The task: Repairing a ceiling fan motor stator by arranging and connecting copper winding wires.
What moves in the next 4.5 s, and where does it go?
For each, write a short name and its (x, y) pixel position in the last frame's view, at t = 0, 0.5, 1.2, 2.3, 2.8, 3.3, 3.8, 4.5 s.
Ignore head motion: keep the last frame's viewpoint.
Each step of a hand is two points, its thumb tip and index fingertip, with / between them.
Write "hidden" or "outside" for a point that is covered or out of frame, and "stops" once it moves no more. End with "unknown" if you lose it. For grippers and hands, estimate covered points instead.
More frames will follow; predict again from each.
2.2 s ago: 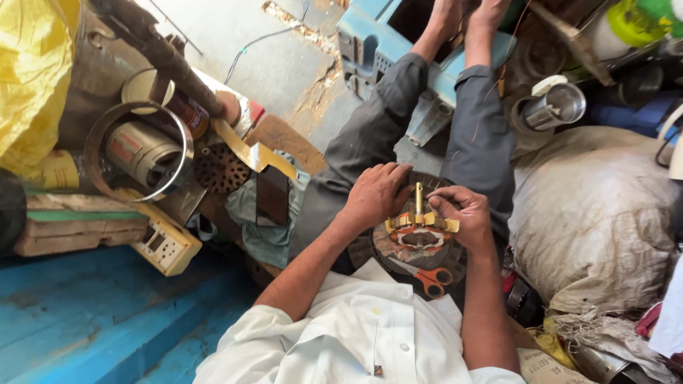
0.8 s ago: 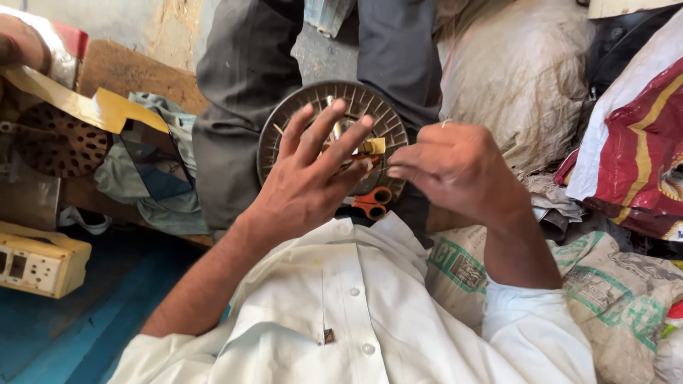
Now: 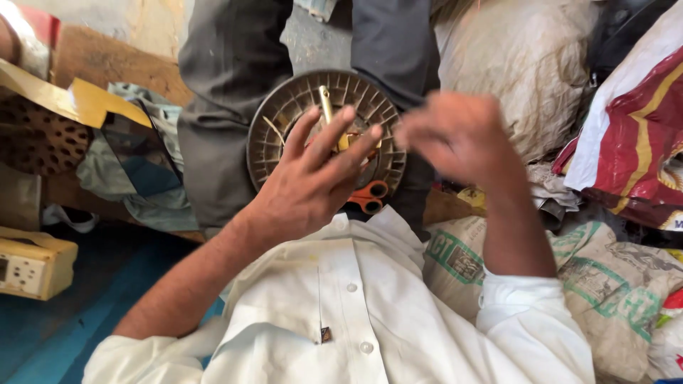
thin copper winding wire: hidden hidden (442, 5) hidden outside outside outside outside
fan motor stator with shaft: (341, 147) (341, 147) (341, 147) (335, 168) (330, 186) (343, 178) (334, 178) (321, 183)
left hand: (349, 189)/(360, 179) (335, 128)/(337, 120) (338, 134)/(354, 120) (353, 172)/(345, 121) (356, 180)/(343, 137) (353, 173)/(362, 143) (348, 171)/(348, 135) (355, 192)/(351, 187)
right hand: (401, 136)/(402, 134) (364, 194)/(372, 194) (382, 198)/(385, 199) (387, 162)/(362, 131) (387, 146)/(374, 96) (385, 152)/(373, 129) (384, 156)/(384, 135) (382, 122)/(379, 113)

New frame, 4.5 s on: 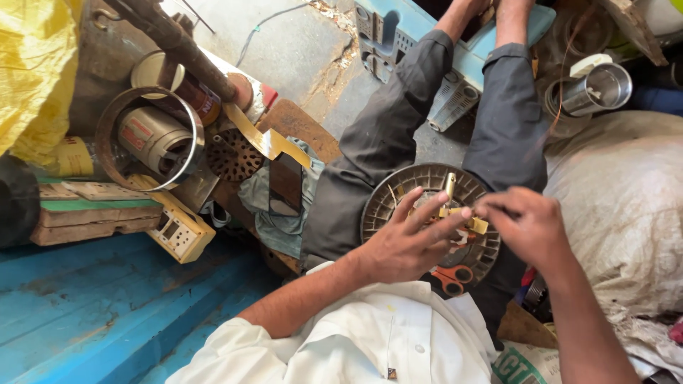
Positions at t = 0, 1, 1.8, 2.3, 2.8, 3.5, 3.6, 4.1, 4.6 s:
thin copper winding wire: (555, 117) (581, 134) (528, 131) (529, 183) (547, 125) (517, 125) (506, 120) (537, 145) (593, 122)
fan motor stator with shaft: (448, 221) (448, 221) (448, 221) (448, 221) (448, 221) (462, 212) (464, 209) (459, 217) (452, 217)
left hand: (442, 254)/(440, 248) (437, 256)/(449, 246) (438, 192)/(447, 185) (431, 251)/(452, 239) (439, 251)/(454, 237) (455, 228)/(463, 209) (454, 230)/(459, 213) (442, 238)/(462, 220) (488, 191)/(476, 184)
right hand: (483, 210)/(483, 202) (486, 246)/(489, 237) (446, 241)/(448, 243) (479, 262)/(479, 252) (478, 206)/(481, 197) (492, 216)/(476, 175) (491, 216)/(467, 181) (481, 231)/(475, 214) (481, 177)/(487, 169)

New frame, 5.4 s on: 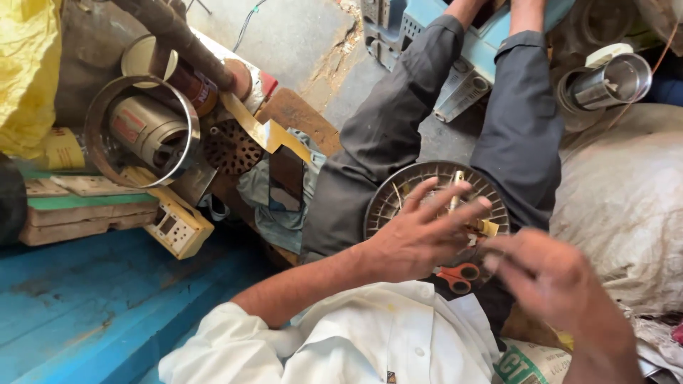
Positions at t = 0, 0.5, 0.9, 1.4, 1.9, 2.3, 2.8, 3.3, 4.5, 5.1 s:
thin copper winding wire: (624, 110) (626, 88) (610, 99) (601, 96) (612, 98) (566, 112) (569, 115) (599, 126) hidden hidden
left hand: (451, 261)/(465, 252) (454, 252)/(452, 248) (490, 245)/(508, 218) (483, 249)/(479, 234) (460, 243)/(470, 209) (456, 236)/(459, 223) (484, 197)/(486, 186) (442, 210)/(450, 200) (474, 180)/(477, 174) (460, 240)/(470, 235)
right hand: (486, 267)/(487, 248) (492, 230)/(492, 218) (489, 174)/(496, 166) (488, 168)/(493, 162) (505, 171)/(514, 157) (488, 239)/(467, 208) (483, 188)/(485, 179) (471, 273)/(469, 264) (476, 203)/(487, 199) (495, 197)/(498, 192)

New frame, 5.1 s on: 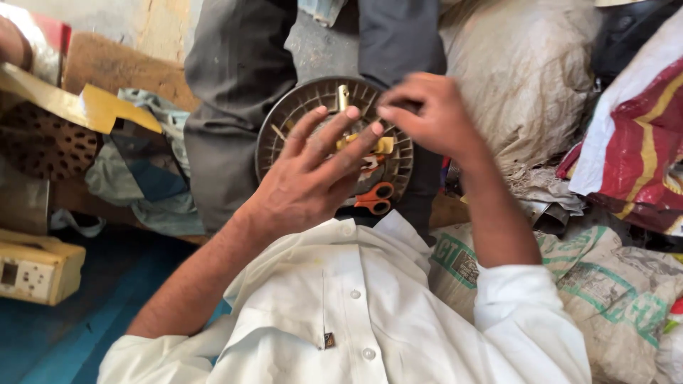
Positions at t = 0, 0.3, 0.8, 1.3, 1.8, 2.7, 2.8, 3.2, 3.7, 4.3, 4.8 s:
left hand: (360, 179)/(368, 170) (348, 123)/(356, 106) (349, 137)/(354, 112) (363, 190)/(374, 174) (366, 148)/(360, 112) (371, 140)/(366, 127) (383, 106)/(364, 96) (359, 186)/(383, 155) (357, 153)/(370, 138) (349, 120)/(357, 105) (356, 118)/(365, 103)
right hand: (385, 112)/(385, 105) (361, 132)/(379, 144) (369, 81)/(376, 77) (393, 127)/(399, 119) (379, 206)/(390, 202) (373, 88)/(381, 83) (372, 76)/(388, 72) (397, 125)/(405, 116) (390, 208)/(396, 206) (390, 196)/(396, 198) (356, 148)/(384, 150)

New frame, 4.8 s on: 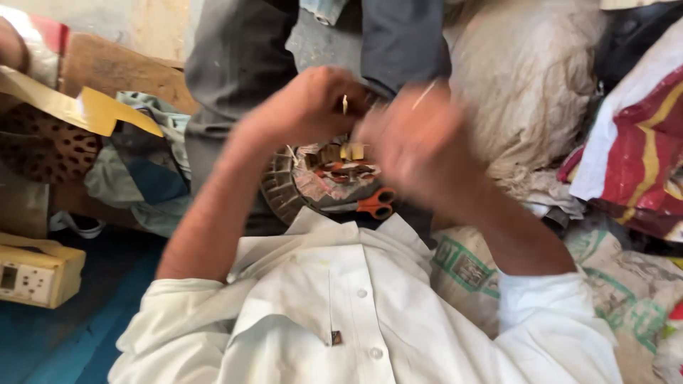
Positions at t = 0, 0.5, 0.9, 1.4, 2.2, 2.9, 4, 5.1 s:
fan motor stator with shaft: (344, 157) (344, 157) (344, 157) (344, 157) (344, 157) (344, 157) hidden (384, 146)
left hand: (355, 121)/(365, 107) (370, 124)/(366, 111) (363, 184)/(374, 166) (354, 120)/(351, 111) (348, 130)/(356, 119) (337, 142)/(346, 131) (401, 177)/(399, 169) (379, 161)/(387, 144)
right hand: (355, 152)/(383, 154) (388, 65)/(392, 62) (409, 165)/(420, 156) (382, 198)/(390, 202) (351, 143)/(379, 161) (358, 161)/(361, 157) (375, 116)/(371, 108) (376, 102)/(380, 92)

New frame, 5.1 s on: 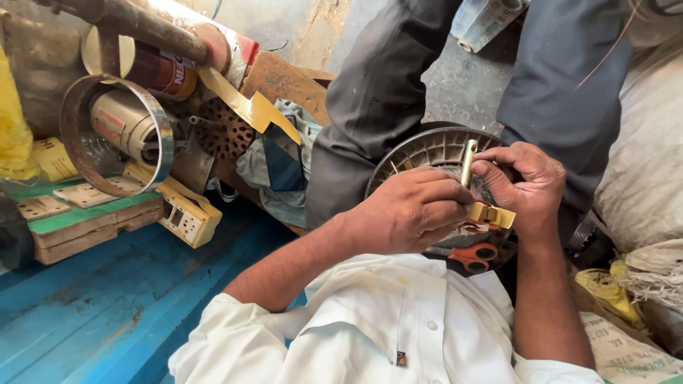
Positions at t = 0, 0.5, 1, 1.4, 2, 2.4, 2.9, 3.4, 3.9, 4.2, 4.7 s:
thin copper winding wire: (603, 59) (603, 64) (596, 63) (579, 80) (591, 82) (600, 84) (613, 86) outside (623, 21) (589, 82) (602, 86)
fan motor stator with shaft: (465, 214) (459, 217) (457, 217) (456, 213) (436, 221) stops
left hand: (455, 228)/(468, 215) (456, 139)/(449, 121) (457, 136)/(461, 115) (449, 133)/(450, 109) (421, 190)/(430, 179) (436, 253)/(464, 230) (437, 192)/(454, 180) (434, 254)/(449, 243) (445, 187)/(457, 171) (433, 206)/(453, 195) (432, 252)/(446, 237)
right hand: (472, 164)/(479, 155) (471, 169)/(479, 161) (466, 171)/(474, 163) (465, 169)/(470, 162) (455, 259)/(456, 266) (493, 206)/(494, 199) (459, 251)/(457, 248) (493, 202)/(491, 193) (440, 221)/(448, 222) (457, 269)/(451, 252) (481, 183)/(484, 174)

